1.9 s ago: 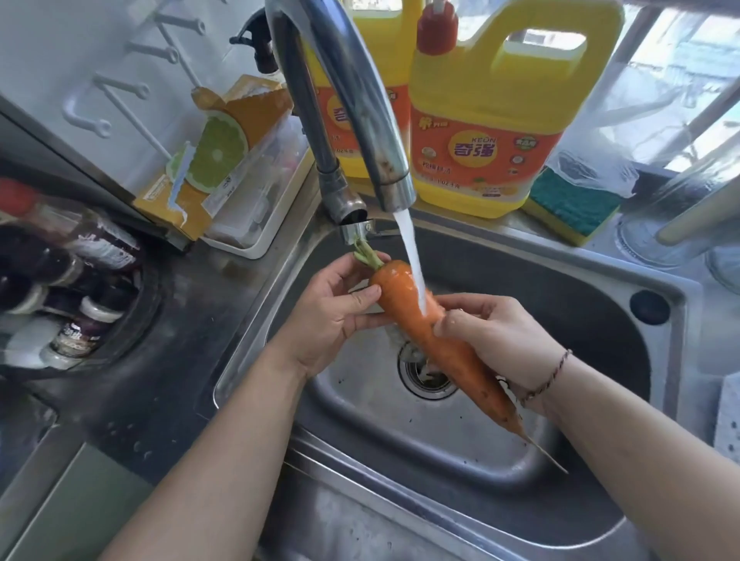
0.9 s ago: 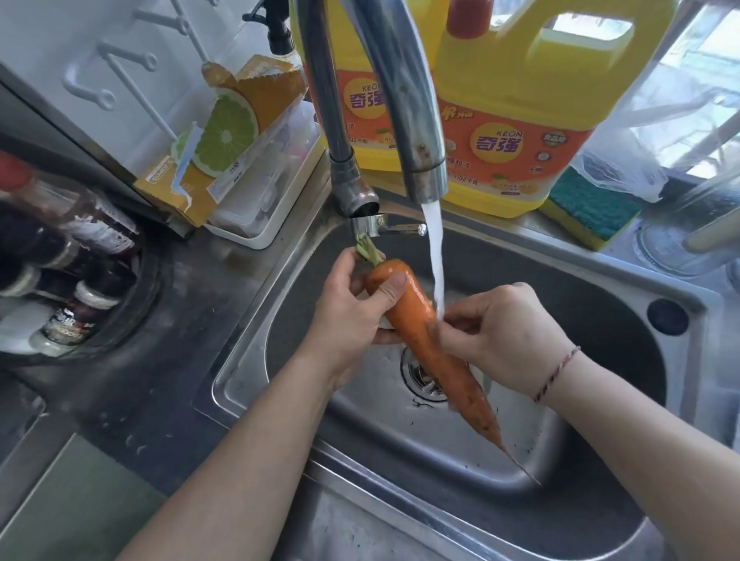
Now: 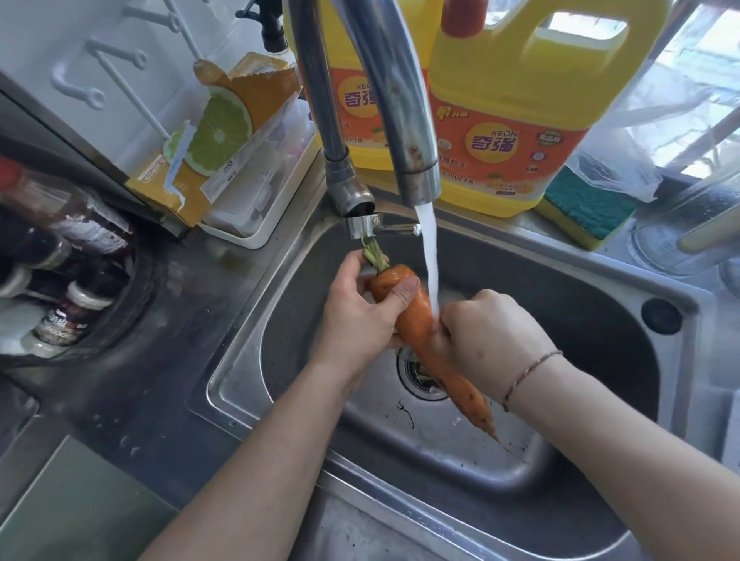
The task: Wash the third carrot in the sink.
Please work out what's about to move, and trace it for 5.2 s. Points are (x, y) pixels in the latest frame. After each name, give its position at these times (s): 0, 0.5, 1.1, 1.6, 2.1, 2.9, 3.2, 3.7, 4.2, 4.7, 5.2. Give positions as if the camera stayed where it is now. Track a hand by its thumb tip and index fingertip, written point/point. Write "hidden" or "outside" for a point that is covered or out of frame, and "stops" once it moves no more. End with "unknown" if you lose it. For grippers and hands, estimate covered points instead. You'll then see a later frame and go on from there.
orange carrot with green stem: (432, 349) (427, 356) (431, 353) (436, 351) (433, 354) (439, 350) (438, 351) (459, 352) (472, 363) (476, 358) (470, 351)
left hand: (414, 280)/(393, 254) (407, 285)/(389, 264) (408, 284)/(388, 262) (405, 281)/(392, 267) (406, 285)/(395, 267) (399, 282)/(391, 265) (404, 282)/(395, 267) (399, 296)/(406, 283) (417, 323)/(427, 300) (421, 321)/(428, 297) (423, 318)/(422, 292)
right hand: (424, 309)/(456, 338) (425, 329)/(433, 354) (439, 325)/(449, 354) (435, 316)/(438, 329) (440, 324)/(440, 339) (427, 316)/(438, 326) (426, 326)/(421, 329) (428, 319)/(432, 346) (450, 339)/(443, 357) (454, 339)/(454, 357) (453, 340)/(461, 355)

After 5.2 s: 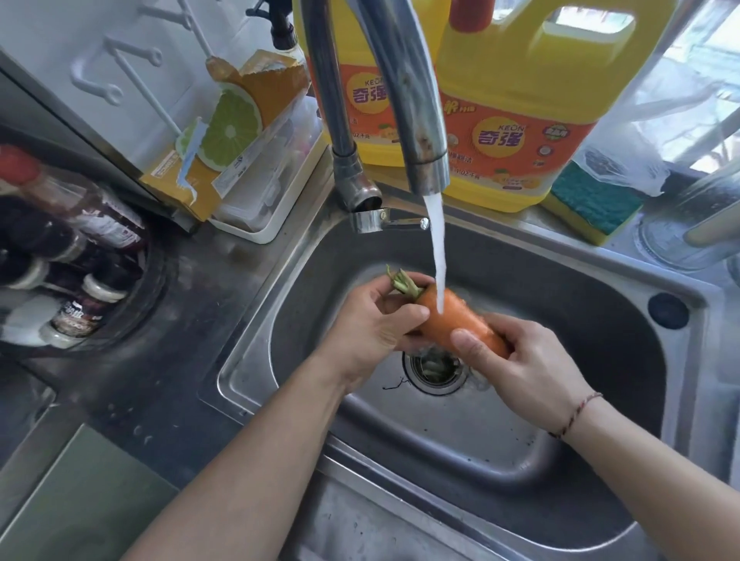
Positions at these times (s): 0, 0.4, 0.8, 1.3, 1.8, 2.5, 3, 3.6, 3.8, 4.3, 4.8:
orange carrot with green stem: (476, 344) (476, 346) (479, 350) (479, 342) (460, 361) (461, 362) (464, 353) (448, 339) (441, 336) (438, 351) (439, 346)
left hand: (429, 312)/(429, 286) (436, 321)/(430, 291) (436, 293)/(422, 296) (446, 311)/(421, 294) (390, 280)/(396, 287) (425, 258)/(395, 267) (430, 250)/(401, 266) (413, 246)/(390, 259) (415, 256)/(388, 266) (406, 255)/(381, 258) (402, 257)/(379, 259)
right hand: (460, 332)/(468, 348) (457, 337)/(459, 350) (440, 352)/(463, 333) (451, 348)/(478, 310) (425, 370)/(451, 374) (426, 311)/(433, 348) (429, 317)/(439, 338) (419, 326)/(447, 331) (417, 318)/(440, 344) (429, 302)/(424, 337) (426, 313)/(423, 329)

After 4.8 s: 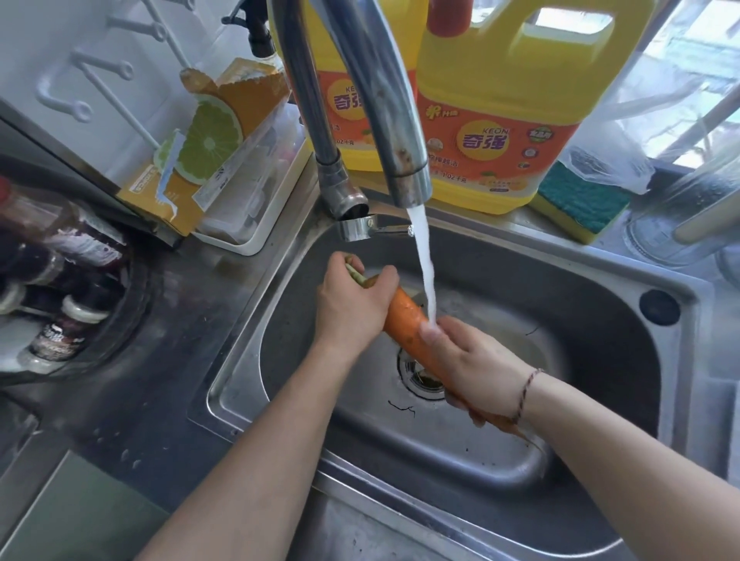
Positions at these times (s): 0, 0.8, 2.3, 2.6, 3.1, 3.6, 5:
orange carrot with green stem: (432, 353) (423, 333) (437, 332) (438, 335) (438, 346) (429, 338) (432, 353)
left hand: (391, 264)/(368, 267) (383, 265)/(349, 264) (386, 298)/(378, 279) (400, 349)/(396, 296) (422, 386)/(419, 327) (419, 357)/(410, 307) (419, 367)/(424, 326)
right hand: (418, 321)/(416, 336) (419, 313)/(417, 308) (481, 334)/(481, 374) (472, 312)/(495, 376) (415, 336)/(449, 346) (403, 322)/(421, 346) (414, 331)/(413, 351)

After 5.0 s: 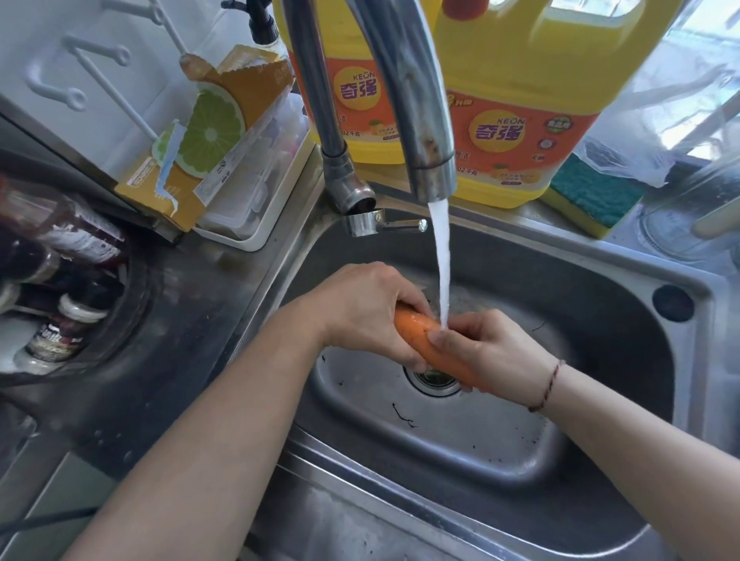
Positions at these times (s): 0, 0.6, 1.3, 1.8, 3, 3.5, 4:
orange carrot with green stem: (443, 352) (448, 352) (457, 360) (462, 355) (448, 359) (447, 350) (450, 348)
left hand: (430, 366)/(433, 323) (438, 367)/(429, 322) (428, 373)/(428, 329) (422, 348)/(433, 292) (380, 267)/(392, 273) (388, 251)/(395, 254) (397, 281)/(395, 252)
right hand: (424, 329)/(423, 350) (424, 324)/(428, 344) (427, 345)/(431, 361) (439, 336)/(436, 346) (416, 318)/(426, 357) (428, 335)/(420, 338) (443, 340)/(430, 349)

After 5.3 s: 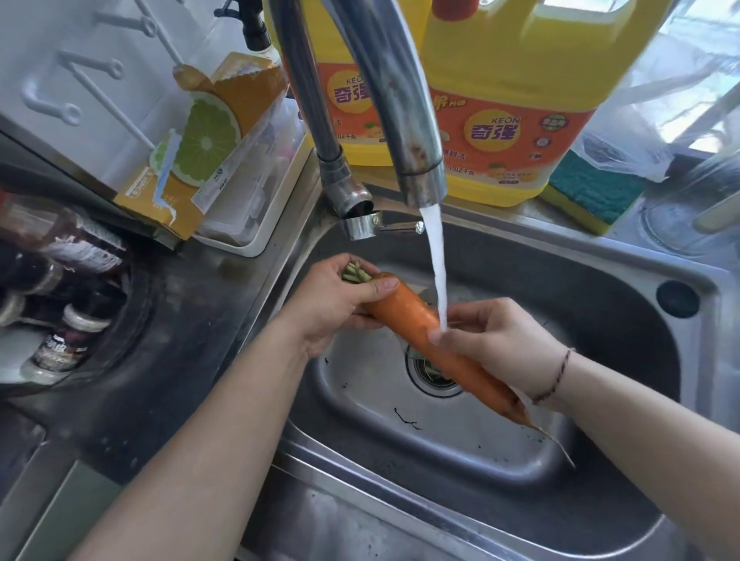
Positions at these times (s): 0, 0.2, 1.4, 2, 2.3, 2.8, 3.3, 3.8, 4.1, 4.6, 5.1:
orange carrot with green stem: (442, 349) (438, 346) (438, 334) (427, 325) (432, 333) (428, 327) (430, 339) (427, 335) (436, 341) (435, 329) (440, 340)
left hand: (395, 286)/(379, 272) (384, 284)/(372, 272) (392, 281)/(372, 263) (377, 274)/(360, 259) (381, 284)/(364, 267) (376, 278)/(359, 263) (382, 292)/(372, 257) (384, 280)/(364, 247) (395, 299)/(374, 255) (390, 280)/(362, 261) (397, 291)/(375, 270)
right hand: (429, 334)/(423, 321) (453, 357)/(424, 349) (434, 313)/(432, 321) (433, 337)/(425, 320) (453, 361)/(429, 330) (432, 337)/(428, 322) (435, 333)/(416, 349) (445, 340)/(418, 334) (425, 316)/(424, 355) (429, 304)/(433, 338) (444, 358)/(433, 360)

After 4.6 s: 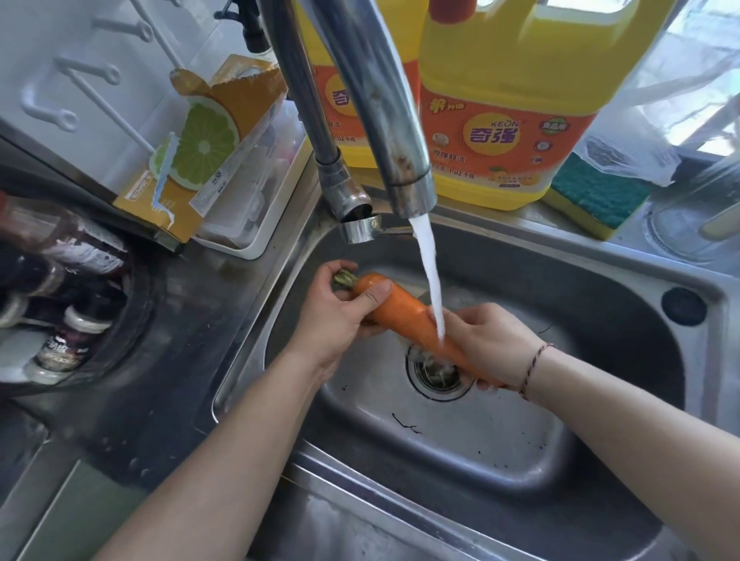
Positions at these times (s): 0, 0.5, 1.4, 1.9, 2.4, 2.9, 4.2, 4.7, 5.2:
orange carrot with green stem: (432, 334) (437, 346) (435, 347) (428, 348) (407, 324) (397, 323) (375, 299) (380, 309) (381, 304)
left hand: (387, 284)/(361, 265) (394, 296)/(373, 274) (396, 291)/(374, 307) (391, 294)/(382, 287) (366, 264)/(354, 273) (335, 274)/(337, 266) (318, 254)/(314, 253) (322, 268)/(321, 264) (327, 277)/(327, 241)
right hand: (427, 308)/(432, 343) (441, 365)/(431, 365) (416, 326)/(428, 352) (428, 343)/(417, 364) (467, 375)/(437, 338) (471, 367)/(437, 345) (449, 353)/(439, 326) (452, 347)/(436, 337) (457, 333)/(436, 343)

